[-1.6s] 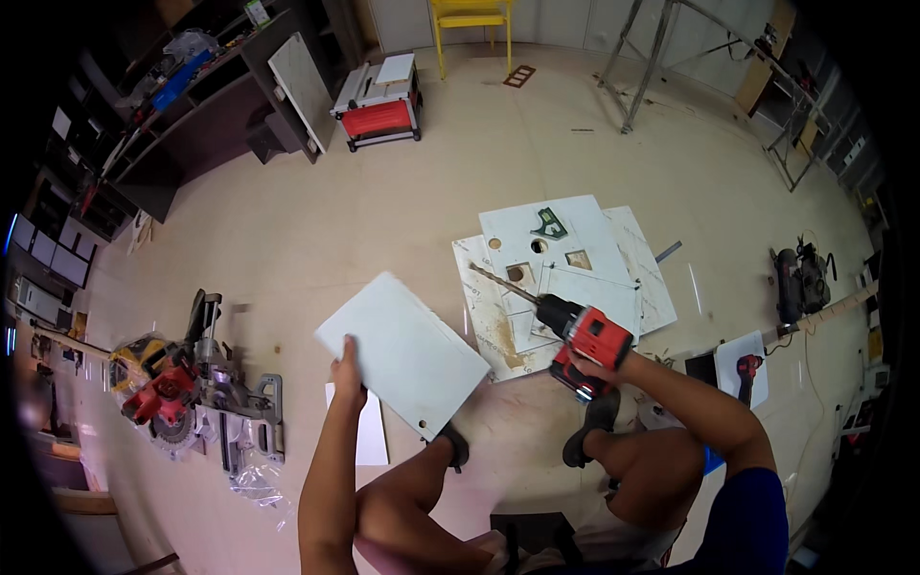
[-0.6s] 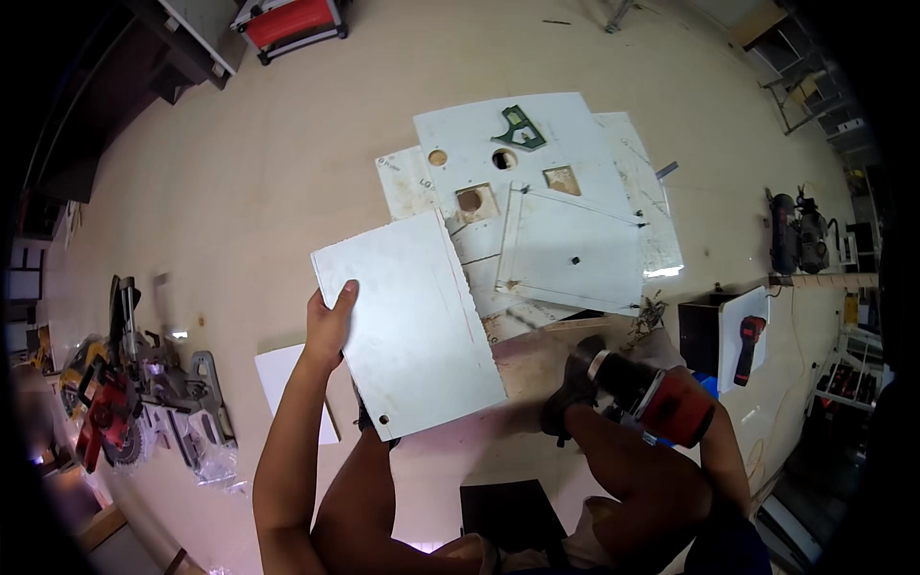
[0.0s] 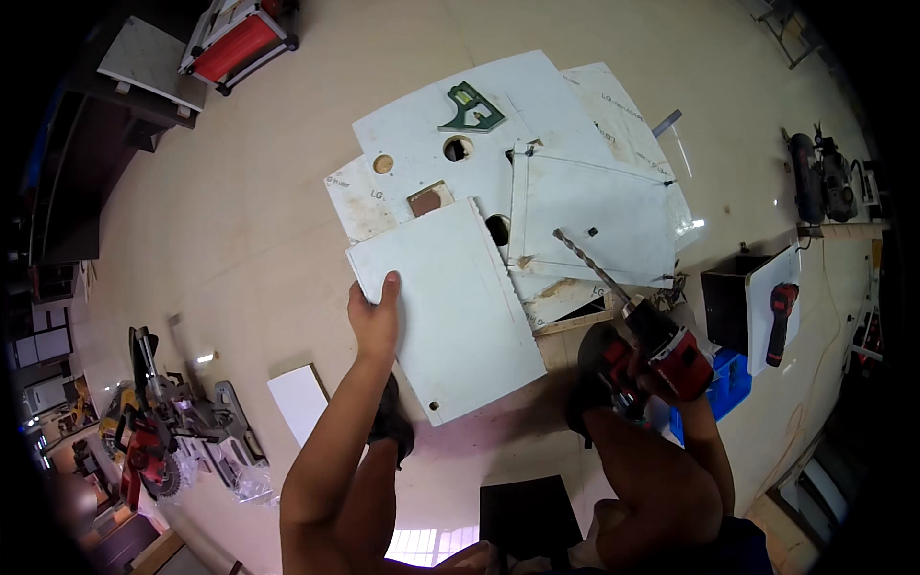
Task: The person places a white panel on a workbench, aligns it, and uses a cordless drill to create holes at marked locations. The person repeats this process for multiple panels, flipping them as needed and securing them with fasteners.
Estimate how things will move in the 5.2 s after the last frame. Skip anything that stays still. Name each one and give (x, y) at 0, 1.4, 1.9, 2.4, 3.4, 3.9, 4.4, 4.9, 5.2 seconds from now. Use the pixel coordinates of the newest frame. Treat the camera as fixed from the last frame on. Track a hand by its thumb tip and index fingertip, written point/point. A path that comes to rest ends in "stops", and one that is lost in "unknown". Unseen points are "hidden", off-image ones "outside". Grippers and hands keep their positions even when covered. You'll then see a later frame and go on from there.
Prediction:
white panel with one corner hole: (448, 309) (475, 292) stops
red cordless drill with long bit: (661, 352) (545, 473) (542, 470) (529, 478) (530, 478) (533, 454) (535, 440) (596, 443) (609, 353)
left hand: (392, 273)/(380, 266) (480, 244)/(467, 210) (487, 250)/(477, 217) (485, 248)/(471, 216) (487, 245)/(473, 214) (487, 244)/(473, 211) (486, 241)/(472, 208) (485, 246)/(467, 213) (515, 420)/(508, 337)
right hand: (640, 379)/(636, 352) (548, 511)/(562, 467) (548, 508)/(556, 464) (533, 505)/(541, 480) (521, 509)/(532, 481) (538, 489)/(535, 465) (545, 476)/(536, 455) (574, 486)/(573, 444) (558, 418)/(557, 378)

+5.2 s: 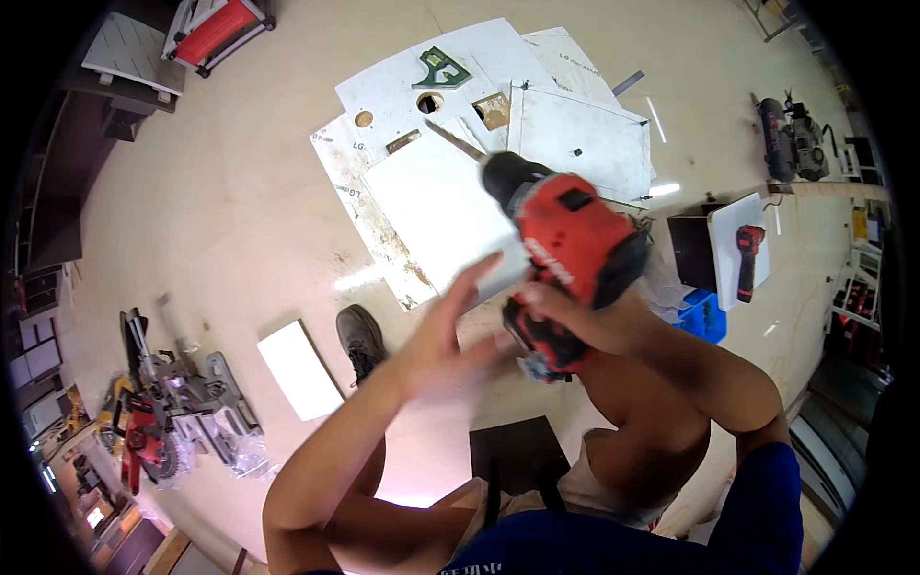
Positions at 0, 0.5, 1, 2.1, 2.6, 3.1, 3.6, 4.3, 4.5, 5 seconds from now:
red cordless drill with long bit: (568, 244) (296, 379) (380, 428) (389, 389) (381, 372) (389, 349) (398, 354) (402, 378) (398, 379) (397, 362)
left hand: (492, 323)/(479, 247) (351, 385)/(350, 373) (393, 463)/(374, 423) (405, 422)/(395, 396) (390, 410)/(390, 383) (390, 385)/(389, 367) (402, 392)/(401, 360) (407, 417)/(405, 389) (405, 414)/(401, 388) (404, 395)/(404, 376)
right hand: (529, 304)/(525, 272) (566, 262)/(556, 247) (526, 262)/(519, 276) (499, 263)/(499, 273) (535, 267)/(544, 249) (406, 218)/(388, 180) unknown

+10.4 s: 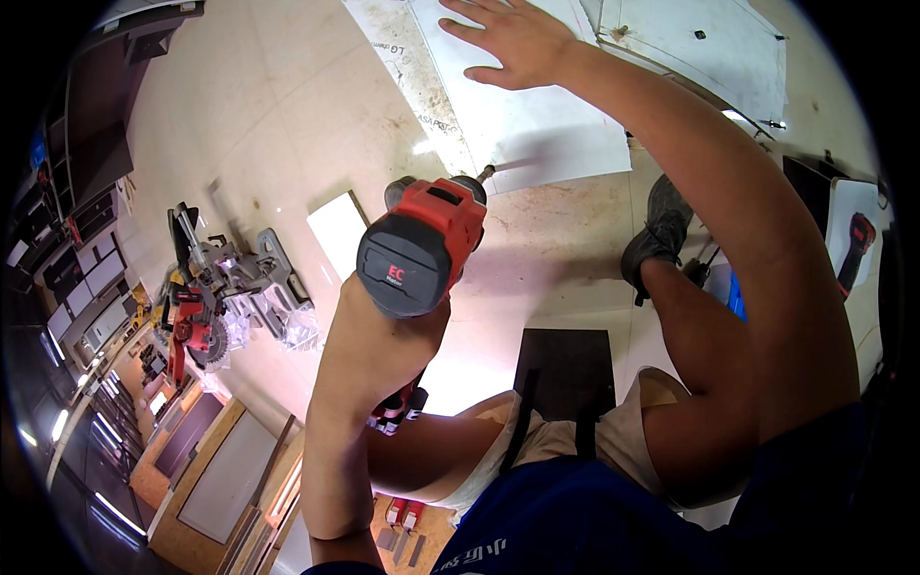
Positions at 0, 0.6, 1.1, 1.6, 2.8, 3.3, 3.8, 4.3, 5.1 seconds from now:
red cordless drill with long bit: (424, 247) (429, 243) (421, 289) (420, 297) (445, 290) (443, 287) (442, 273) (429, 262) (420, 262)
left hand: (435, 293)/(435, 270) (439, 288)/(438, 270) (422, 334)/(415, 302) (426, 347)/(424, 311) (450, 334)/(449, 296) (457, 323)/(461, 288) (445, 316)/(444, 293) (436, 304)/(438, 271) (433, 303)/(438, 269)

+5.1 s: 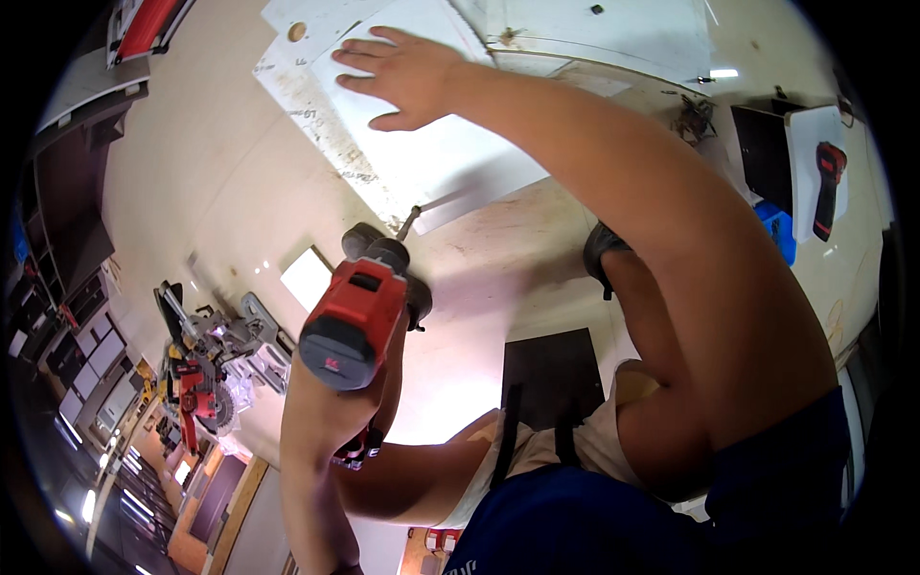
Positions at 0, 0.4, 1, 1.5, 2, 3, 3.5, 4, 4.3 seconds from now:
red cordless drill with long bit: (355, 319) (310, 339) (329, 380) (330, 361) (336, 353) (222, 189) (233, 154) stops
small dark fastener: (597, 9) (597, 9) (597, 9) (597, 9) (597, 9) (631, 34) (637, 92) (548, 152) hidden
left hand: (374, 353)/(372, 322) (345, 365)/(342, 343) (349, 388)/(347, 385) (356, 372)/(352, 370) (358, 375)/(357, 351) (245, 143)/(237, 135) (273, 106)/(286, 111) (310, 204)/(280, 202) (412, 244)/(416, 242)

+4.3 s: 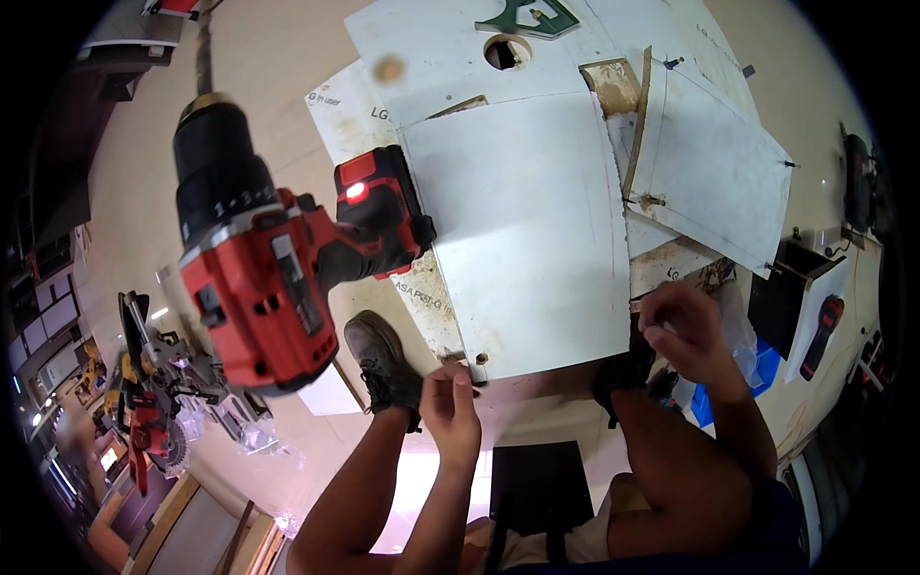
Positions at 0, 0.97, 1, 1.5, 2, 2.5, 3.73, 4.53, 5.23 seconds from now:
white panel with one corner hole: (522, 230) (519, 238) (521, 239) (524, 282) (509, 318) (484, 298) outside outside (358, 9)
white panel with pencil lines and corner fasteners: (707, 165) (707, 165) (707, 165) (707, 165) (707, 165) (707, 170) (711, 163) (713, 168) (708, 207)
left hand: (455, 375)/(456, 369) (457, 372)/(455, 376) (459, 377)/(454, 381) (462, 349)/(462, 331) (474, 394)/(462, 363) (537, 471)/(461, 385) (642, 38)/outside (624, 59)/outside (533, 151)/(445, 107)
right hand: (648, 333)/(648, 319) (610, 370)/(600, 353) (610, 373)/(600, 356) (612, 397)/(598, 382) (790, 305)/(779, 302) (776, 229)/(757, 233) (749, 233)/(744, 239) (794, 206)/(772, 204) (787, 229)/(780, 214)

